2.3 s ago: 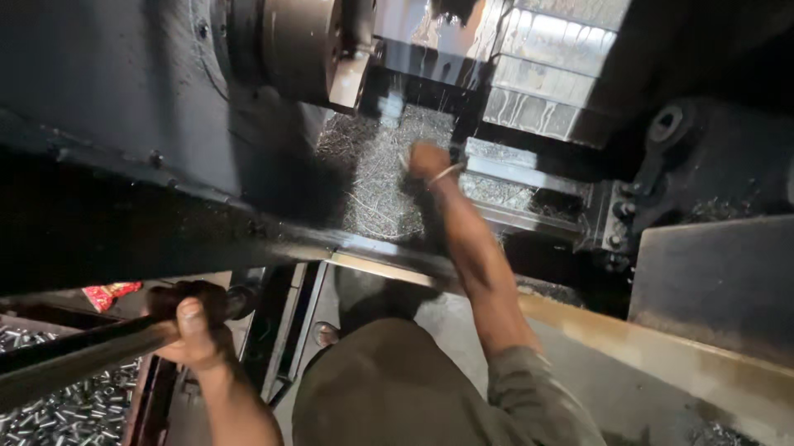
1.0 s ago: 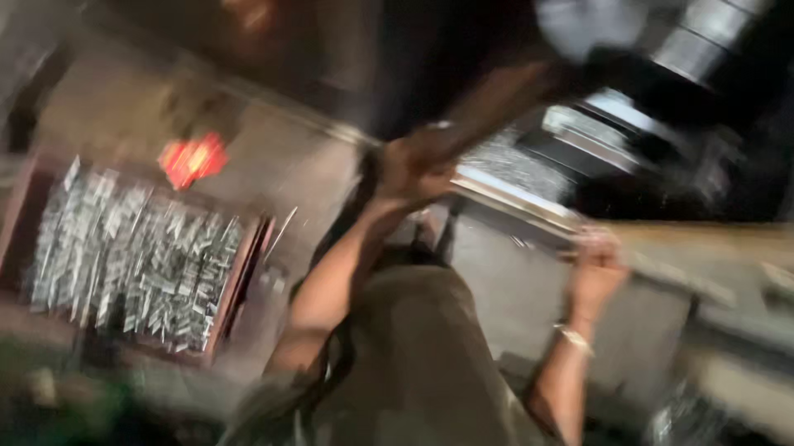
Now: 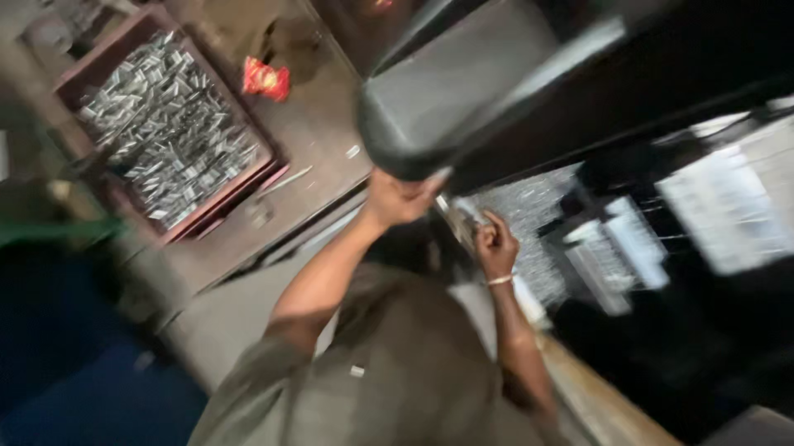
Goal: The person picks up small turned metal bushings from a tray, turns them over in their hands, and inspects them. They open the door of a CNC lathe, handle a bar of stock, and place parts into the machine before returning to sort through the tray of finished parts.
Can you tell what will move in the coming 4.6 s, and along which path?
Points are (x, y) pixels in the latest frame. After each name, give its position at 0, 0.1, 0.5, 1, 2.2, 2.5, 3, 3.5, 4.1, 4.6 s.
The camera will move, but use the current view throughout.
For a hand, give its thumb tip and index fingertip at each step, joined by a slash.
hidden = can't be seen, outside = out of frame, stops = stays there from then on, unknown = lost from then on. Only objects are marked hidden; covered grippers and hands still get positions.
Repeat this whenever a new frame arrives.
dark sliding lathe door with bar handle: (509, 87) (538, 52) (482, 46) (283, 22) (290, 45) (309, 33) (459, 99) (562, 246) (573, 268) (451, 120)
left hand: (433, 188)/(426, 186) (429, 178)/(418, 170) (415, 157)/(404, 172) (385, 165)/(380, 165) (380, 167)/(372, 150) (383, 157)/(372, 159) (451, 188)/(430, 198) (568, 394)/(575, 373) (590, 424)/(618, 399) (447, 300)/(451, 295)
right hand: (476, 221)/(480, 208) (537, 193)/(549, 179) (584, 133)/(596, 121) (658, 56)/(655, 47) (690, 50)/(676, 50) (626, 111)/(628, 104) outside outside (426, 429)/outside (424, 377)/(437, 385)

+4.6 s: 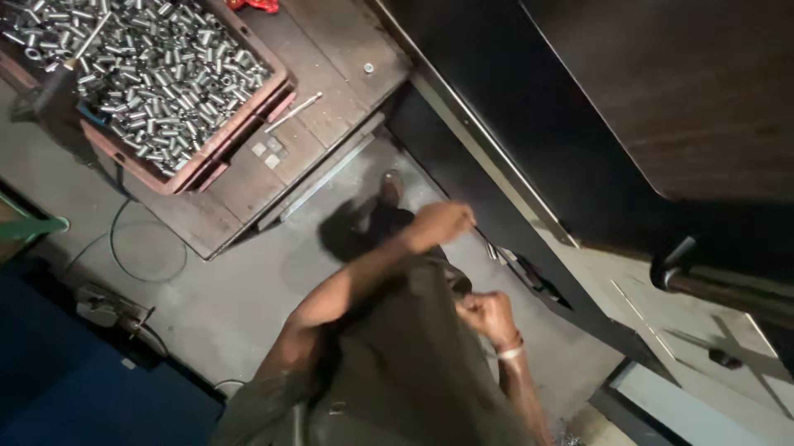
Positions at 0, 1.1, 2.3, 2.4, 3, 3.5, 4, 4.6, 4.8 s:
small steel bushing: (368, 68) (216, 266) (199, 160) (200, 157) (201, 143) (69, 158) (138, 131) (103, 145) (136, 179)
thin steel plug gauge rod: (294, 111) (294, 111) (289, 145) (252, 153) (237, 144) (280, 155) (175, 134) (258, 155) hidden
left hand: (479, 220)/(478, 216) (222, 269)/(215, 269) (207, 154)/(209, 145) (209, 148)/(210, 140) (218, 141)/(216, 136) (68, 156)/(81, 154) (126, 137)/(136, 135) (95, 149)/(108, 149) (125, 173)/(132, 167)
right hand: (457, 306)/(471, 311) (339, 154)/(330, 135) (291, 147)/(280, 135) (269, 160)/(247, 145) (245, 156)/(228, 138) (268, 155)/(260, 157) (175, 142)/(156, 122) (241, 147)/(229, 148) (278, 143)/(262, 139)

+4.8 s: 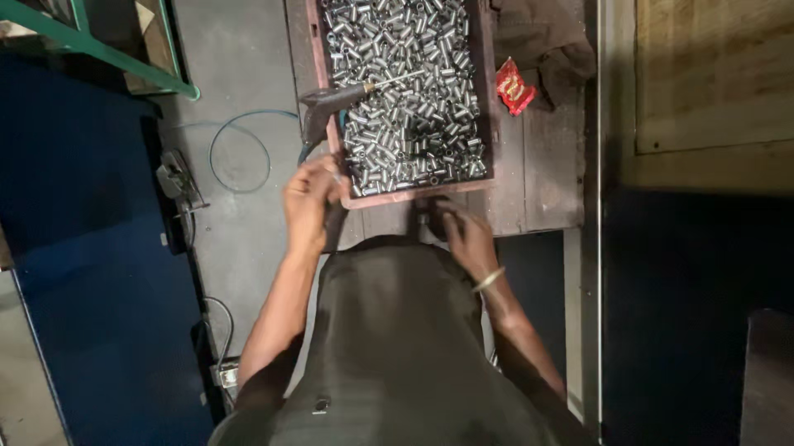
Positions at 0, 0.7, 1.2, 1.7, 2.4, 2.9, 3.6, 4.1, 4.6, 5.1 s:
small steel bushing: (336, 181) (392, 215) (395, 205) (389, 240) (392, 234) hidden hidden hidden hidden hidden
small flat metal snap gauge: hidden (412, 228) (412, 219) (421, 231) (430, 227) (427, 219) (426, 223) hidden hidden hidden
left hand: (330, 169)/(336, 165) (387, 226)/(388, 196) (390, 217)/(393, 187) (392, 258)/(395, 226) (398, 247)/(398, 220) (411, 193)/(401, 161) (432, 114)/(392, 72) (418, 48)/(395, 17) (410, 36)/(401, 22) (397, 30)/(390, 29)
right hand: (446, 217)/(438, 205) (427, 244)/(427, 219) (423, 236)/(431, 211) (435, 226)/(430, 208) (441, 214)/(436, 205) (438, 212)/(435, 201) (419, 163)/(442, 97) (418, 111)/(422, 41) (429, 86)/(424, 39) (406, 51)/(404, 31)

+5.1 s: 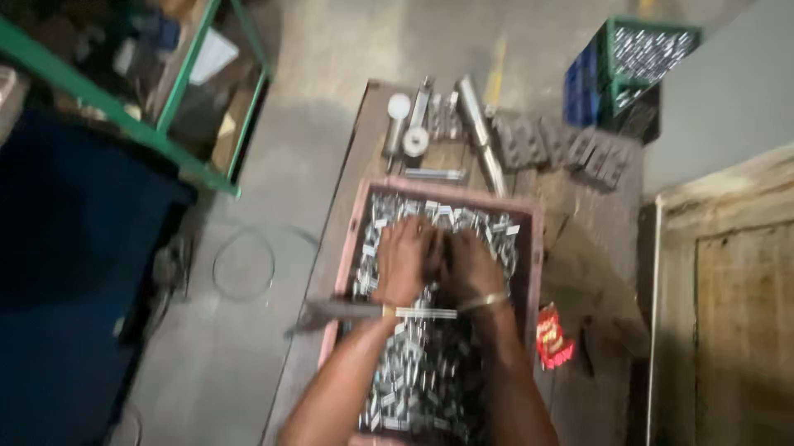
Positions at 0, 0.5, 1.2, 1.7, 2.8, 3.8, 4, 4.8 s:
handful of steel bushings: hidden (439, 242) (438, 240) (429, 236) (462, 243) (472, 244) (471, 242) (464, 242)
left hand: (439, 238)/(432, 234) (435, 226)/(428, 226) (423, 242)/(430, 233) (410, 226)/(422, 215) (409, 207)/(456, 209) (417, 208)/(457, 211) (428, 214)/(463, 219) (421, 210)/(459, 219)
right hand: (441, 256)/(445, 238) (438, 244)/(439, 223) (419, 276)/(428, 236) (417, 269)/(422, 238) (472, 220)/(456, 228) (496, 213)/(472, 211) (496, 211)/(475, 213) (494, 211)/(468, 216)

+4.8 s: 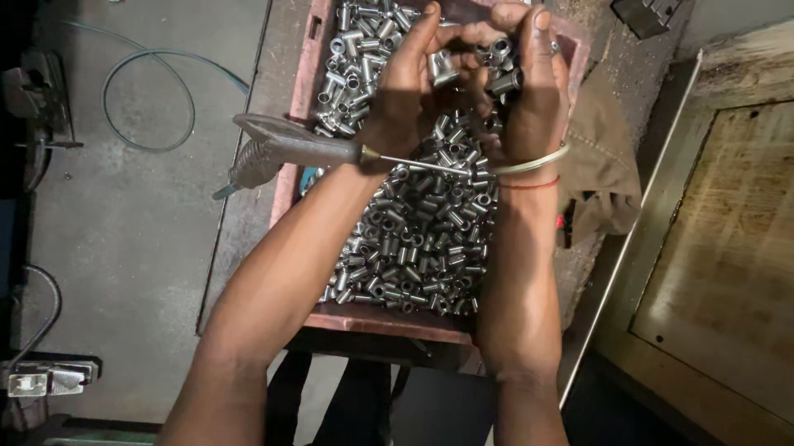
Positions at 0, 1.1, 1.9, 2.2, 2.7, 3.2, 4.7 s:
handful of steel bushings: (481, 69) (459, 64) (449, 66) (451, 65) (472, 79) (473, 84) (474, 89)
left hand: (423, 11)/(474, 37) (422, 19)/(464, 40) (428, 17)/(470, 40) (425, 14)/(466, 44) (443, 23)/(482, 41) (447, 26)/(484, 52) (464, 31)/(492, 73)
right hand: (552, 14)/(502, 22) (536, 23)/(483, 32) (493, 39)/(477, 31) (472, 41)/(486, 25) (569, 72)/(523, 12) (557, 52)/(505, 25) (573, 78)/outside

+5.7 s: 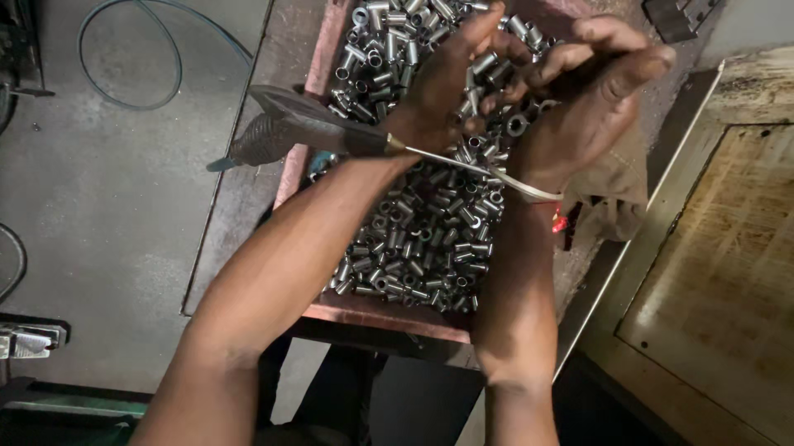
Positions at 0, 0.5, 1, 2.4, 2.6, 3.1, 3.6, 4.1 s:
handful of steel bushings: (496, 84) (511, 97) (510, 95) (476, 63) (486, 72) (466, 58) (459, 45) (459, 48)
left hand: (498, 10)/(520, 70) (514, 29)/(530, 85) (518, 41)/(550, 70) outside/(505, 30) (475, 0)/(509, 33) outside/(492, 14) outside outside
right hand: (663, 76)/(580, 39) (626, 39)/outside (628, 50)/outside (563, 41)/outside (581, 51)/outside (612, 23)/(588, 7) (566, 22)/outside (535, 31)/(528, 6)

